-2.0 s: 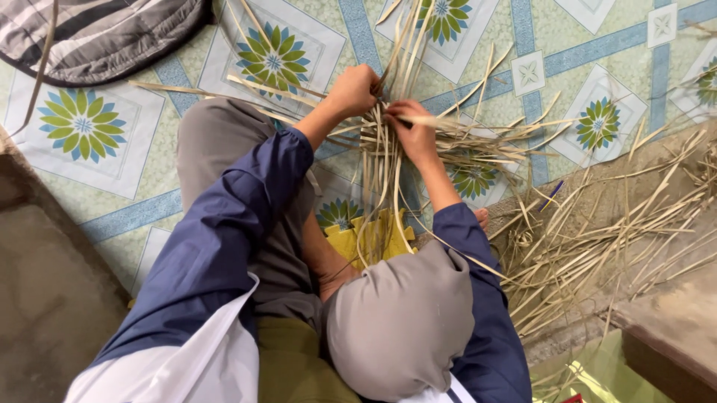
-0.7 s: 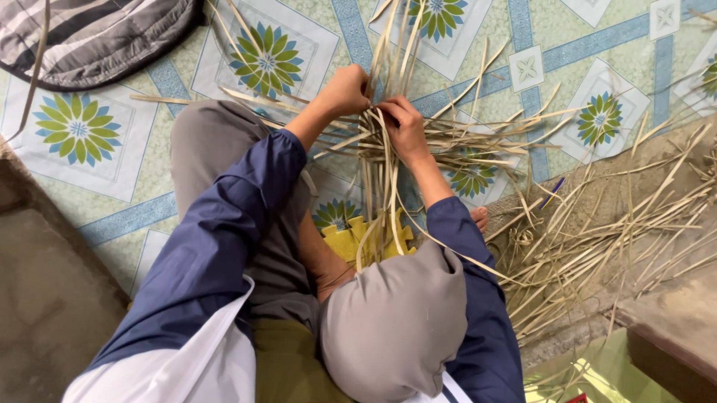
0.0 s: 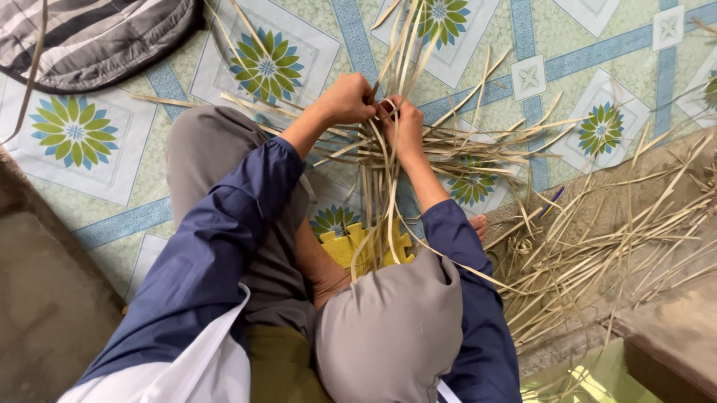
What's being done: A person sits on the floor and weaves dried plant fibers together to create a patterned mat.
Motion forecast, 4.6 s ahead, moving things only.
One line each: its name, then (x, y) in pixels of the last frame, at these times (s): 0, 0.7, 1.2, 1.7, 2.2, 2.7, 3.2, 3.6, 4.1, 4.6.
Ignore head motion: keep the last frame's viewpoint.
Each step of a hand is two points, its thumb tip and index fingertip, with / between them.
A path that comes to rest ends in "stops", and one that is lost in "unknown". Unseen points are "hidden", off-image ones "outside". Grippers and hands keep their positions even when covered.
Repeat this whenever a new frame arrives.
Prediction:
partly woven mat of dried fiber strips: (379, 142) (376, 143) (378, 142) (377, 143) (377, 141) (381, 141) (384, 140) (395, 138) stops
left hand: (375, 107)/(362, 112) (361, 111)/(362, 109) (360, 109)/(361, 108) (359, 110)/(365, 110) (370, 107)/(366, 112) (374, 108)/(371, 103) (369, 37)/(340, 13) (378, 139)/(374, 119) (377, 126)/(378, 113) (377, 105)/(382, 101)
right hand: (375, 105)/(380, 105) (366, 115)/(371, 111) (369, 118)/(370, 112) (369, 107)/(369, 107) (372, 107)/(375, 106) (364, 130)/(372, 127) (368, 140)/(374, 133) (427, 119)/(429, 111) (421, 122)/(419, 112) (434, 135)/(430, 128)

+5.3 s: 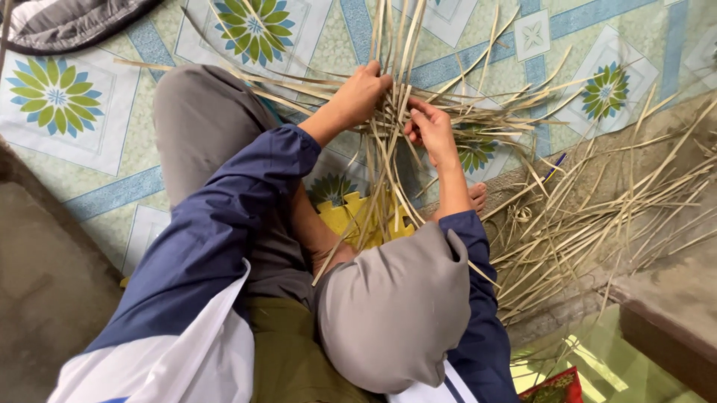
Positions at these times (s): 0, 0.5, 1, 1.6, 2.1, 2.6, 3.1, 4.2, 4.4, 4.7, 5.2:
long single dried fiber strip: (6, 28) (6, 28) (161, 63) (401, 116) (360, 29) (596, 95) (536, 117) (491, 150) (491, 152) (488, 149) (481, 147)
left hand: (375, 93)/(381, 90) outside unknown
right hand: (412, 111)/(406, 98) (469, 115)/(469, 103) (519, 167)/(522, 159) (435, 106)/(430, 88) (516, 93)/(517, 92) (496, 131)/(515, 71) (524, 89)/(521, 77) (632, 123)/(637, 113) (635, 130)/(632, 123) (631, 129)/(629, 123) (617, 137)/(622, 132)

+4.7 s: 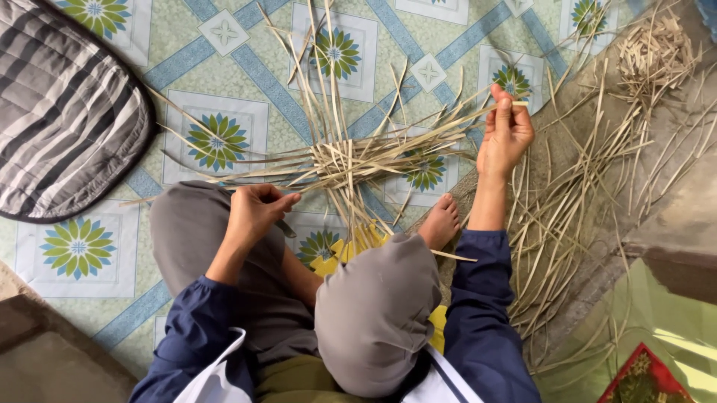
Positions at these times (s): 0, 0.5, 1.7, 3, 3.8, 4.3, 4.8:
long single dried fiber strip: (398, 148) (394, 149) (320, 164) (288, 155) (317, 141) (323, 149) (327, 150)
left hand: (298, 197)/(289, 206) (292, 195)/(282, 197) (282, 180)/(271, 181) (280, 157)/(274, 167) (317, 140)/(325, 146) (321, 150)/(325, 150) (330, 145)/(324, 149)
right hand: (506, 98)/(501, 95) (505, 108)/(506, 104) (503, 124)/(497, 103) (351, 120)/(350, 122) (339, 136)/(340, 128) (340, 144)/(334, 142) (334, 155)/(328, 144)

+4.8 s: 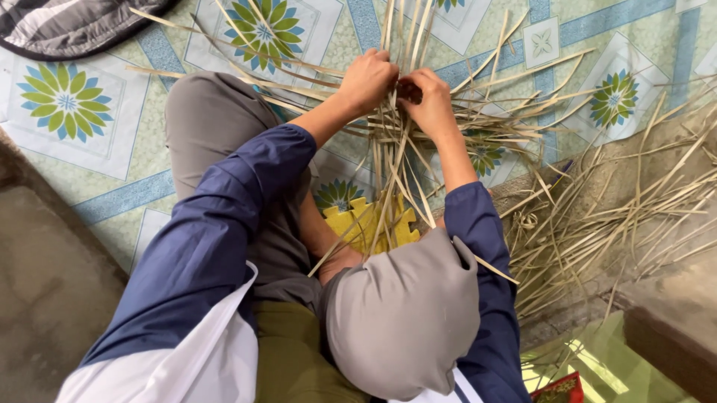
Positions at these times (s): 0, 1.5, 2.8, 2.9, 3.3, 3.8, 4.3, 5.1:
partly woven mat of dried fiber strips: (389, 116) (398, 119) (395, 124) (395, 123) (395, 124) (399, 123) stops
long single dried fiber strip: (392, 85) (374, 86) hidden hidden hidden hidden hidden hidden
left hand: (396, 80)/(387, 82) (391, 122)/(385, 110) (398, 88)/(397, 92) (397, 88)/(392, 92) (392, 82)/(393, 87) (398, 97)/(405, 82) (397, 115)/(397, 110) (407, 89)/(405, 91)
right hand: (399, 97)/(400, 81) (389, 71)/(407, 88) (411, 92)/(411, 86) (413, 96)/(409, 88) (405, 103)/(406, 88) (410, 87)/(407, 84) (416, 38)/(412, 48) (414, 97)/(416, 92)

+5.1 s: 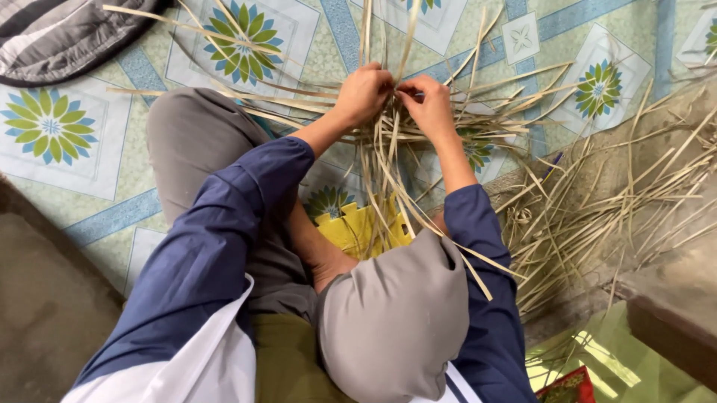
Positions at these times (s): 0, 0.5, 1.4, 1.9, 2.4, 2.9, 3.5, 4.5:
left hand: (390, 87)/(387, 89) (380, 84)/(386, 85) (391, 96)/(391, 91) (387, 127)/(385, 117) (390, 103)/(393, 103) (399, 90)/(395, 90) (392, 101)/(396, 96) (367, 79)/(353, 78)
right hand: (396, 94)/(397, 89) (390, 104)/(399, 87) (399, 80)/(401, 81) (399, 48)/(407, 58) (402, 42)/(412, 43) (409, 83)/(409, 80) (401, 87)/(407, 87) (395, 85)/(395, 81)

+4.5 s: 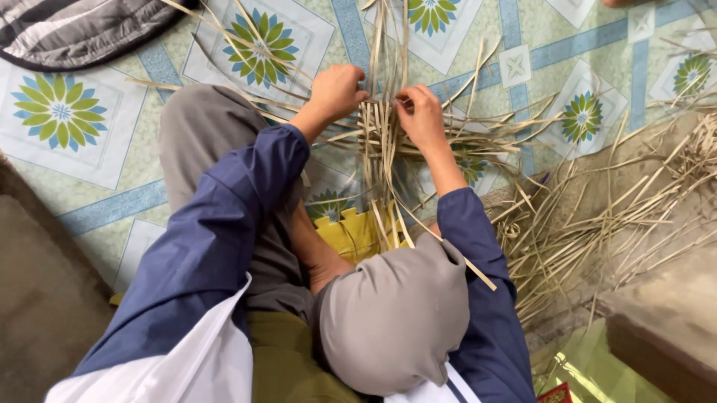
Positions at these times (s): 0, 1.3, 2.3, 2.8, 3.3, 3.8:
left hand: (368, 94)/(355, 92) (368, 95)/(368, 92) (358, 97)/(366, 103) (357, 99)/(361, 97) (362, 98)/(366, 98) (363, 99)/(368, 91)
right hand: (394, 102)/(395, 98) (380, 97)/(380, 96) (375, 99)/(373, 95) (373, 94)/(372, 95) (370, 109)/(370, 99) (366, 96)/(367, 94)

